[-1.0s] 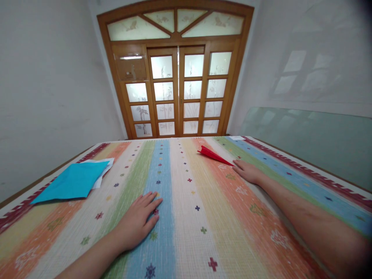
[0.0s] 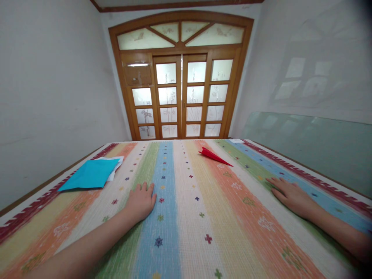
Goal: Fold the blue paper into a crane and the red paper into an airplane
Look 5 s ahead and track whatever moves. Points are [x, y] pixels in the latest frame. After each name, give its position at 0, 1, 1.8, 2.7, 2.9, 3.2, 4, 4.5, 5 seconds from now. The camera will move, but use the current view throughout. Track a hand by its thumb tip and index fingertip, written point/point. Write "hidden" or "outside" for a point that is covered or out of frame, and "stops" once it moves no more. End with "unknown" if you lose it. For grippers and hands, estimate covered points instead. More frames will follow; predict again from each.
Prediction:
blue origami paper: [91, 174] [91, 174] [90, 174] [157, 204] [161, 209] [160, 209] [166, 176] [174, 174] [175, 177]
left hand: [156, 194]/[154, 184] [132, 171]/[127, 165] [122, 172]/[116, 174] [157, 164]/[159, 160] [148, 180]/[142, 181] [146, 187]/[135, 192] [152, 171]/[152, 173] [158, 171]/[158, 173] [161, 176]/[162, 177]

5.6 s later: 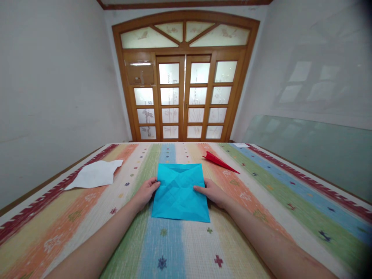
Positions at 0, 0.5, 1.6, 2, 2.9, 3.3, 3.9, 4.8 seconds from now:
blue origami paper: [180, 191] [179, 188] [181, 200] [179, 200] [176, 193] [184, 180] [173, 194] [180, 192]
left hand: [162, 183]/[164, 182] [161, 181]/[161, 179] [163, 187]/[162, 185] [162, 186]/[161, 183] [155, 176]/[155, 175] [165, 189]/[166, 180] [165, 189]/[168, 183] [173, 193]/[174, 192]
right hand: [194, 187]/[191, 183] [195, 187]/[191, 182] [199, 188]/[194, 187] [198, 183]/[192, 179] [196, 182]/[194, 179] [203, 174]/[201, 173] [184, 210]/[175, 208] [179, 223]/[171, 214]

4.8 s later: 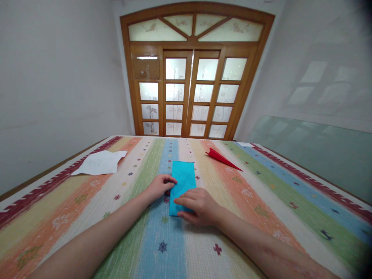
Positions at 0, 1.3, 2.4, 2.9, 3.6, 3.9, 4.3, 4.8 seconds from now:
blue origami paper: [183, 184] [170, 201] [168, 206] [168, 206] [166, 198] [166, 198] [169, 197] [170, 199]
left hand: [175, 185]/[177, 183] [172, 187]/[174, 186] [172, 188]/[173, 186] [173, 190]/[173, 187] [168, 180]/[170, 180] [168, 180]/[170, 179] [168, 180]/[170, 178] [167, 183]/[172, 181]
right hand: [181, 212]/[174, 203] [188, 193]/[184, 182] [195, 195]/[187, 195] [186, 194]/[184, 189] [191, 182]/[187, 180] [192, 181]/[189, 178] [196, 175]/[195, 172] [196, 175]/[195, 172]

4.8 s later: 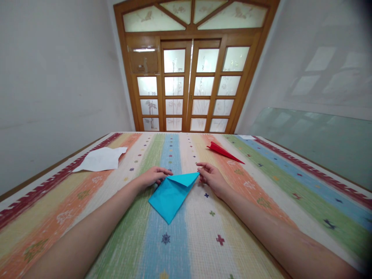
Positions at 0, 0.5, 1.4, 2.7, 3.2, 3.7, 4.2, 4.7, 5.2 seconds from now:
blue origami paper: [172, 194] [174, 192] [175, 185] [178, 187] [172, 189] [173, 189] [173, 189] [173, 195] [175, 197]
left hand: [169, 177]/[173, 176] [172, 179]/[173, 177] [168, 174]/[168, 172] [175, 179]/[176, 171] [171, 175]/[173, 172] [170, 170]/[172, 170] [173, 177]/[173, 172] [175, 184]/[179, 174] [178, 188]/[180, 186]
right hand: [198, 169]/[197, 166] [202, 164]/[196, 164] [197, 177]/[189, 176] [188, 181]/[190, 162] [194, 185]/[183, 179] [195, 185]/[185, 182] [199, 182]/[189, 180] [187, 188]/[183, 186] [187, 197]/[181, 194]

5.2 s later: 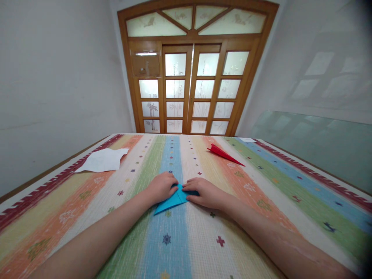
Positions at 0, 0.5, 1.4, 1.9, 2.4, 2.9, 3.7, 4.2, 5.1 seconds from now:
blue origami paper: [176, 198] [181, 194] [179, 196] [182, 194] [183, 195] [181, 195] [185, 193] [187, 195] [193, 198]
left hand: [179, 189]/[181, 187] [182, 198]/[177, 193] [177, 194]/[178, 187] [180, 209]/[183, 190] [175, 206]/[183, 189] [175, 208]/[183, 189] [176, 196]/[187, 181] [178, 192]/[188, 187] [182, 187]/[195, 182]
right hand: [188, 198]/[181, 195] [199, 200]/[203, 204] [197, 179]/[200, 185] [197, 179]/[201, 186] [197, 179]/[200, 186] [196, 192]/[192, 182] [201, 192]/[193, 188] [198, 201]/[191, 197] [200, 184]/[193, 187]

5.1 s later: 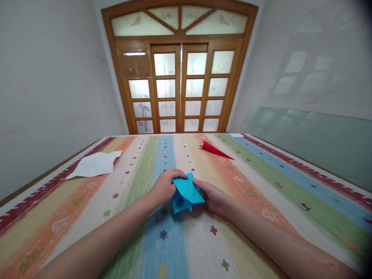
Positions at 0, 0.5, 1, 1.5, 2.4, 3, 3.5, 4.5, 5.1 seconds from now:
blue origami paper: [187, 193] [191, 194] [184, 193] [191, 195] [185, 199] [184, 199] [186, 198] [192, 178] [189, 182]
left hand: [175, 184]/[188, 178] [178, 193]/[185, 175] [180, 181]/[177, 185] [179, 181]/[177, 181] [181, 184]/[183, 181] [181, 182]/[181, 180] [185, 188]/[184, 181] [181, 184]/[179, 171] [185, 187]/[184, 173]
right hand: [193, 180]/[187, 183] [191, 187]/[187, 183] [192, 189]/[190, 178] [195, 180]/[195, 174] [192, 186]/[190, 179] [189, 193]/[184, 191] [190, 193]/[186, 187] [197, 178]/[197, 168] [193, 182]/[194, 177]

